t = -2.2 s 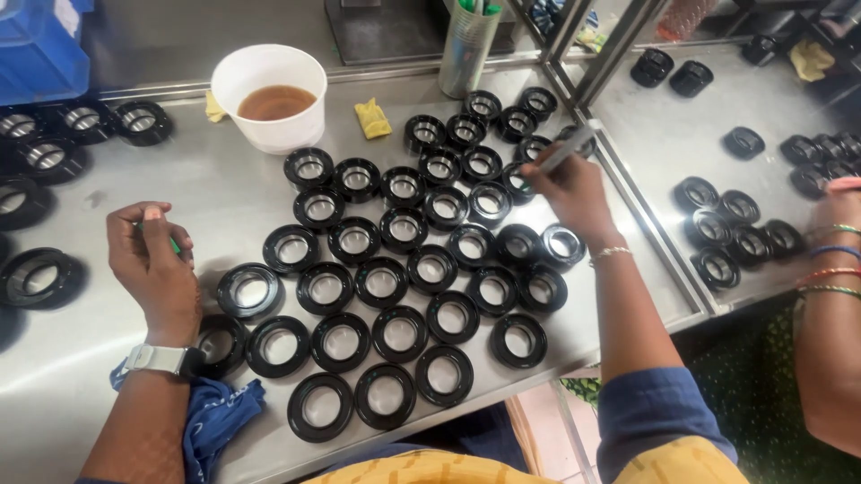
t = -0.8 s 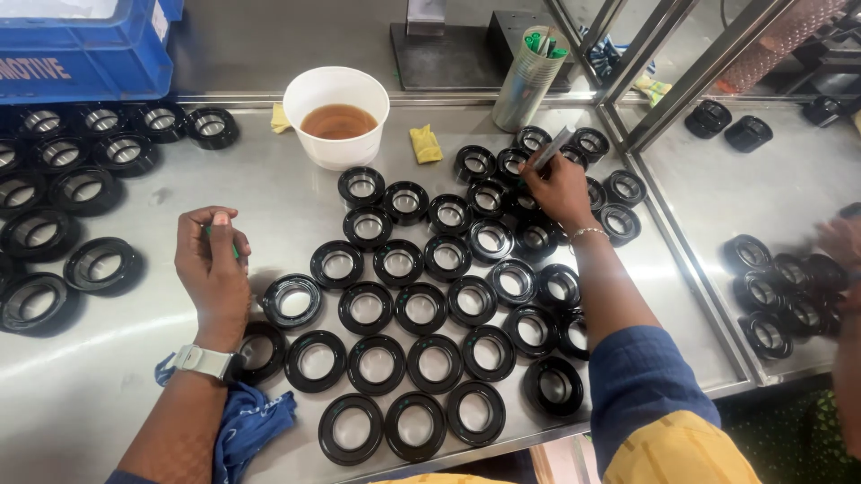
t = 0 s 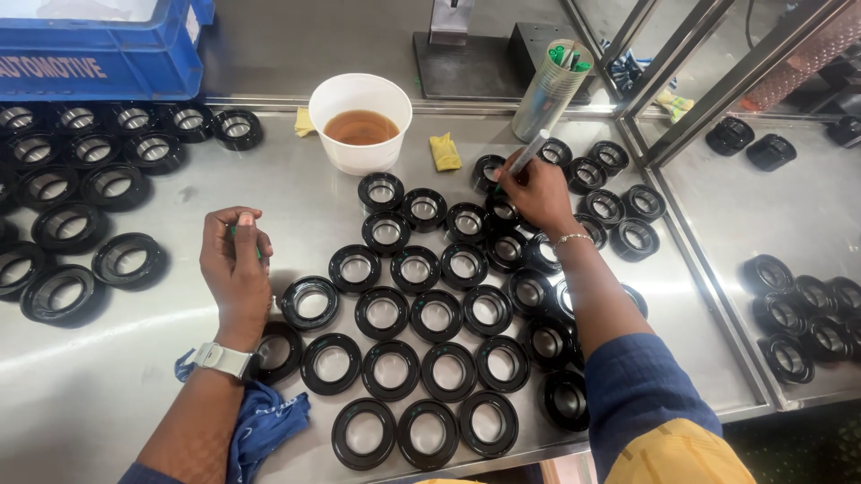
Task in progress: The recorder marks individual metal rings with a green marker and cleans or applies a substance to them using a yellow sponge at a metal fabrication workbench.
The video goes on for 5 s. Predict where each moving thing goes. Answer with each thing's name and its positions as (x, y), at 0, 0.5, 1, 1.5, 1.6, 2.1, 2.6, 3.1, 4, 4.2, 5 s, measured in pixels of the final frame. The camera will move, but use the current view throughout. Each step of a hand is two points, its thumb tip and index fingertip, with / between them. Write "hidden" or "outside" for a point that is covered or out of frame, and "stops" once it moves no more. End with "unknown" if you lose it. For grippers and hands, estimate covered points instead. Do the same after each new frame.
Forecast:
silver marker with green tip: (526, 155) (523, 123) (545, 110) (551, 124) (553, 122) (592, 112) (568, 113) (616, 128) (644, 161) (650, 165) (603, 155)
right hand: (496, 174)/(508, 170) (491, 139)/(505, 137) (513, 122)/(529, 128) (523, 143)/(537, 139) (527, 137)/(541, 134) (560, 120)/(575, 125) (544, 123)/(559, 125) (589, 135)/(605, 137) (607, 175)/(621, 179) (620, 158)/(627, 157) (595, 148)/(597, 135)

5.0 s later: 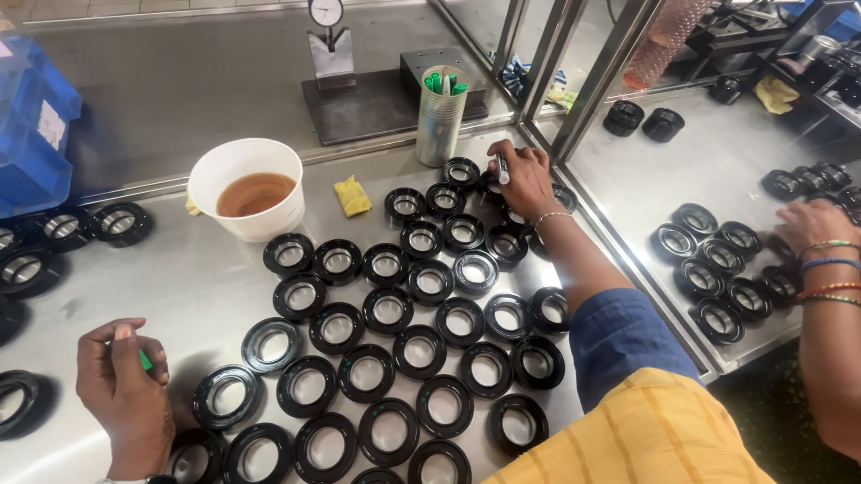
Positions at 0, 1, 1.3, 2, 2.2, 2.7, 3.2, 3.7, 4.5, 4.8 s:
silver marker with green tip: (503, 169) (512, 140) (500, 142) (540, 147) (528, 162) (535, 164) (523, 194) (584, 179) (579, 179) (600, 149)
right hand: (494, 164)/(493, 152) (489, 154)/(495, 160) (479, 158)/(494, 164) (517, 159)/(518, 173) (505, 178)/(518, 187) (509, 181)/(518, 187) (495, 211)/(503, 219) (554, 188)/(552, 197) (551, 194)/(556, 203) (572, 160)/(571, 174)

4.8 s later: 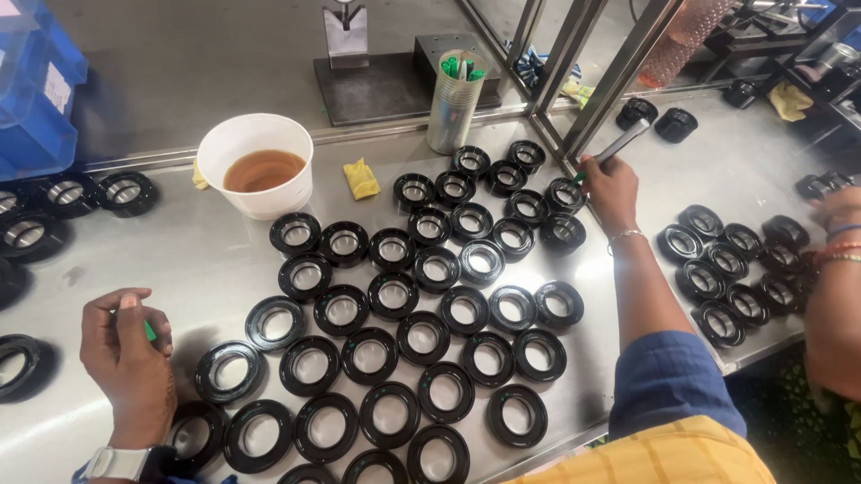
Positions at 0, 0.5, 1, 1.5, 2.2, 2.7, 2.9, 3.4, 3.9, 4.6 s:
silver marker with green tip: (615, 147) (582, 153) (567, 119) (540, 108) (672, 230) (653, 297) (636, 270) (563, 404) outside outside
green marker cap: (149, 331) (151, 328) (148, 328) (150, 328) (150, 342) (140, 343) (109, 337) (390, 392) (426, 464) outside
left hand: (131, 296)/(144, 298) (134, 293)/(149, 294) (132, 295)/(145, 295) (134, 294)/(149, 297) (129, 303)/(137, 303) (112, 312)/(115, 305) (84, 315)/(101, 308) (403, 412)/(399, 323) (425, 477)/(446, 371) outside/(448, 438)
right hand: (586, 156)/(584, 170) (560, 162)/(563, 172) (540, 127)/(544, 137) (518, 124)/(525, 130) (632, 228)/(620, 239) (616, 291)/(615, 290) (604, 271)/(613, 275) (522, 411)/(510, 391) outside/(479, 465) (517, 466)/(502, 441)

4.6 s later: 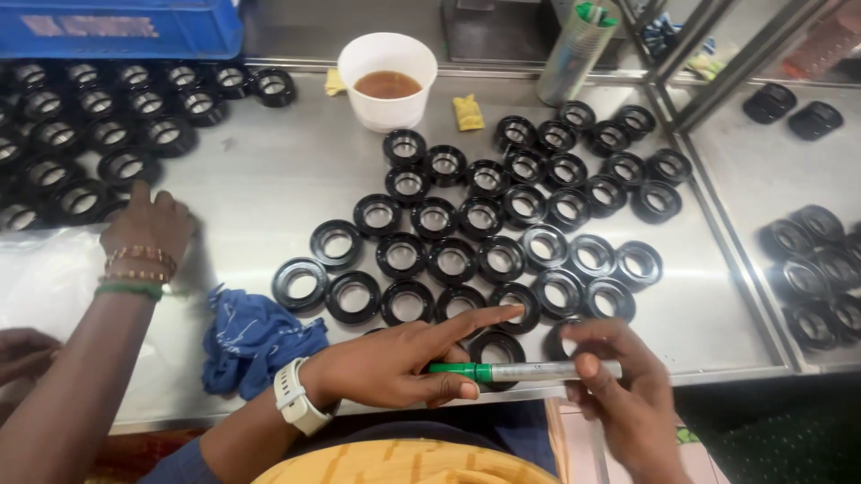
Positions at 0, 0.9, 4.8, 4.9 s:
silver marker with green tip: (538, 371) (540, 242) (828, 322) (828, 322)
green marker cap: (455, 371) (508, 216) (811, 255) (811, 255)
left hand: (481, 395)/(520, 304) (389, 222)/(386, 157) (253, 153)/(257, 143) (289, 183)/(285, 162)
right hand: (566, 359)/(555, 341) (573, 266)/(575, 253) unknown

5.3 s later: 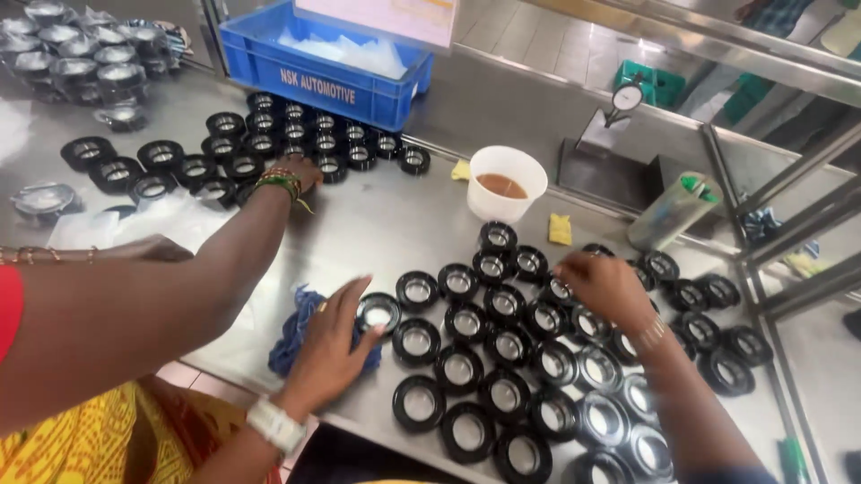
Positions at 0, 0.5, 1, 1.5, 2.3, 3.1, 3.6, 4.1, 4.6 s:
yellow sponge: (560, 230) (538, 193) (500, 164) (513, 173) (518, 187) (480, 263) (488, 263) (477, 273) (558, 301)
black metal ring: (377, 315) (377, 315) (377, 315) (377, 315) (379, 287) (484, 277) (475, 266) (400, 235) (373, 196)
black metal ring: (417, 289) (417, 289) (417, 289) (417, 289) (417, 289) (417, 289) (417, 289) (417, 289) (435, 279)
left hand: (378, 328)/(369, 278) (354, 357)/(357, 324) (364, 363)/(367, 329) (369, 353)/(366, 310) (404, 308)/(397, 270) (482, 326)/(472, 264) (483, 323)/(474, 259) (416, 255)/(397, 236) (433, 312)/(433, 268)
right hand: (557, 276)/(564, 277) (568, 211)/(572, 213) (515, 184)/(520, 175) (511, 171)/(518, 170) (540, 191)/(537, 184) (517, 283)/(504, 257) (491, 289)/(486, 268) (479, 292)/(483, 264) (551, 322)/(547, 299)

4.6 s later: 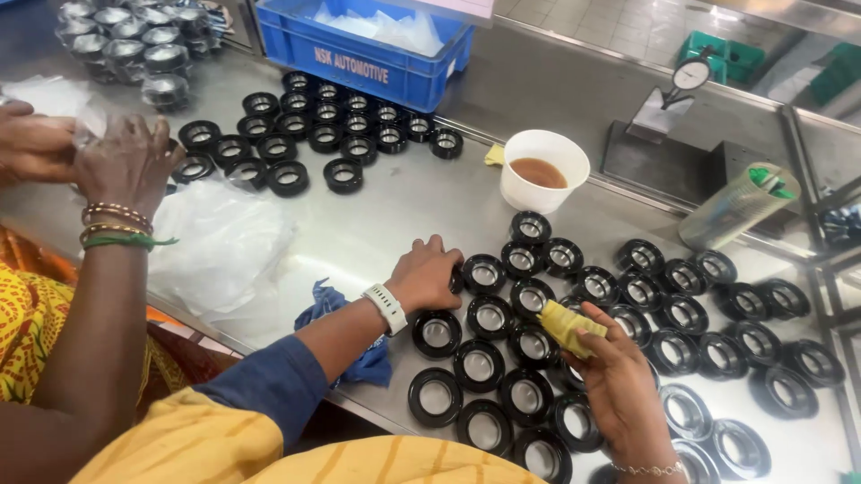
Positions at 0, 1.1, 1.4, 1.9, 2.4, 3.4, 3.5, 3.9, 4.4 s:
yellow sponge: (570, 328) (533, 304) (568, 324) (506, 300) (526, 303) (550, 310) (551, 305) (547, 300) (533, 305)
black metal ring: (453, 276) (447, 245) (391, 174) stops
black metal ring: (483, 273) (483, 273) (483, 273) (495, 293) (507, 299) (423, 195) stops
black metal ring: (522, 258) (522, 258) (522, 258) (522, 258) (522, 258) (500, 271) (518, 275) (534, 297) (534, 306)
left hand: (455, 307)/(459, 261) (466, 265)/(455, 229) (458, 284)/(472, 255) (493, 320)/(483, 280) (519, 318)/(511, 286) (507, 300)/(497, 258) (520, 310)/(520, 250) (546, 329)/(529, 246) (529, 344)/(540, 283)
right hand: (583, 329)/(581, 303) (540, 311)/(553, 278) (578, 332)/(589, 303) (517, 310)/(531, 281) (535, 309)/(541, 277) (572, 317)/(584, 297) (567, 312)/(580, 292) (569, 313)/(576, 285) (558, 307)/(562, 274)

